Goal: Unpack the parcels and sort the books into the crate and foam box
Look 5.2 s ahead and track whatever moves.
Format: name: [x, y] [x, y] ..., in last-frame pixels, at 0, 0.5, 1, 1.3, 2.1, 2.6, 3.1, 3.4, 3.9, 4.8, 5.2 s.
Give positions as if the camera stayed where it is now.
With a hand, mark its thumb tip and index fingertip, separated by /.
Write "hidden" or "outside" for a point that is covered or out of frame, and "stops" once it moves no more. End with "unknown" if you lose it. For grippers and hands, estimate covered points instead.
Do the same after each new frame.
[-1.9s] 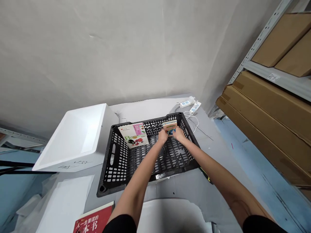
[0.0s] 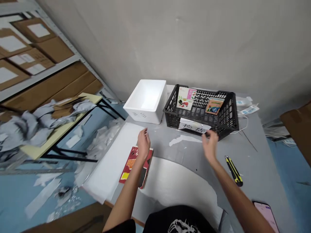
red book: [136, 167] [139, 168] [135, 166] [138, 166] [155, 175] [153, 174] [158, 175] [160, 175] [146, 157] [109, 107] [129, 110]
white foam box: [146, 101] [146, 101] [146, 101] [146, 101] [146, 101] [143, 102] [131, 125] [128, 128] [131, 126] [133, 132] [133, 132]
left hand: [149, 135]/[148, 130] [131, 168]/[128, 166] [127, 162]/[130, 161] [131, 166]/[134, 162] [138, 133]/[140, 129] [141, 112]/[142, 113] [123, 143]/[127, 145] [116, 152]/[123, 151] [120, 150]/[125, 148] [91, 107]/[98, 102] [116, 107]/[119, 106]
right hand: [202, 136]/[204, 132] [146, 169]/[148, 167] [143, 162]/[146, 161] [148, 161]/[150, 158] [165, 161]/[168, 159] [163, 154]/[163, 152] [166, 171]/[173, 169] [163, 173]/[172, 172] unknown

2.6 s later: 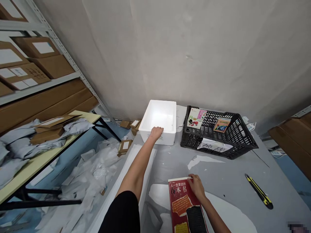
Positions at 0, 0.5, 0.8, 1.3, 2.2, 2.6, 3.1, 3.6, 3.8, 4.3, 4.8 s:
red book: [187, 207] [188, 209] [189, 207] [177, 184] [151, 129] [153, 130] [155, 133] [156, 133] [156, 131] [156, 129] [162, 114]
white foam box: [159, 121] [153, 146] [150, 151] [151, 148] [152, 155] stops
left hand: [161, 132]/[162, 133] [154, 170]/[157, 172] [146, 184]/[152, 182] [147, 180]/[152, 177] [136, 131]/[137, 125] [143, 128]/[143, 127] [147, 131]/[146, 129] [147, 128]/[145, 124] [146, 127]/[144, 123] [145, 125]/[144, 121] [139, 137]/[135, 134]
right hand: [190, 179]/[188, 176] [195, 200]/[200, 197] [191, 204]/[200, 201] unknown

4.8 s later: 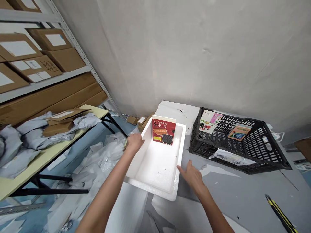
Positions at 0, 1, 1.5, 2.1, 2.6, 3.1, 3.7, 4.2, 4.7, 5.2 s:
white foam box: [157, 157] [165, 133] [165, 133] [166, 130] [172, 139] stops
left hand: [145, 140]/[140, 137] [149, 125]/[147, 124] [151, 182]/[149, 174] [149, 194]/[148, 185] [156, 212]/[160, 205] outside unknown

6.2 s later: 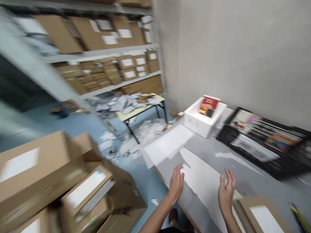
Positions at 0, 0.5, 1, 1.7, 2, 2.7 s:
large square cardboard parcel with white label: [32, 172] [32, 172] [25, 180] [82, 81] [184, 139] [209, 175]
left hand: [183, 173]/[182, 165] outside outside outside [152, 149]/[157, 133] [188, 171]/[190, 164]
right hand: [223, 177]/[225, 169] [69, 163]/[78, 158] [43, 162]/[49, 162] [126, 125]/[131, 111] [202, 167]/[208, 157] [221, 198]/[231, 198]

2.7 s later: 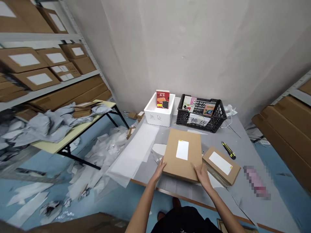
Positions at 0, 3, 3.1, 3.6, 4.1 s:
long taped cardboard box: hidden [142, 146] [144, 146] [146, 145] [152, 142]
left hand: [167, 161]/[166, 155] [109, 152]/[111, 150] [112, 154]/[114, 152] [125, 152]/[119, 154] [125, 144]/[132, 144]
right hand: [195, 165]/[200, 160] [158, 117]/[158, 117] [157, 116]/[157, 116] [149, 114]/[151, 115] [158, 140]/[164, 137]

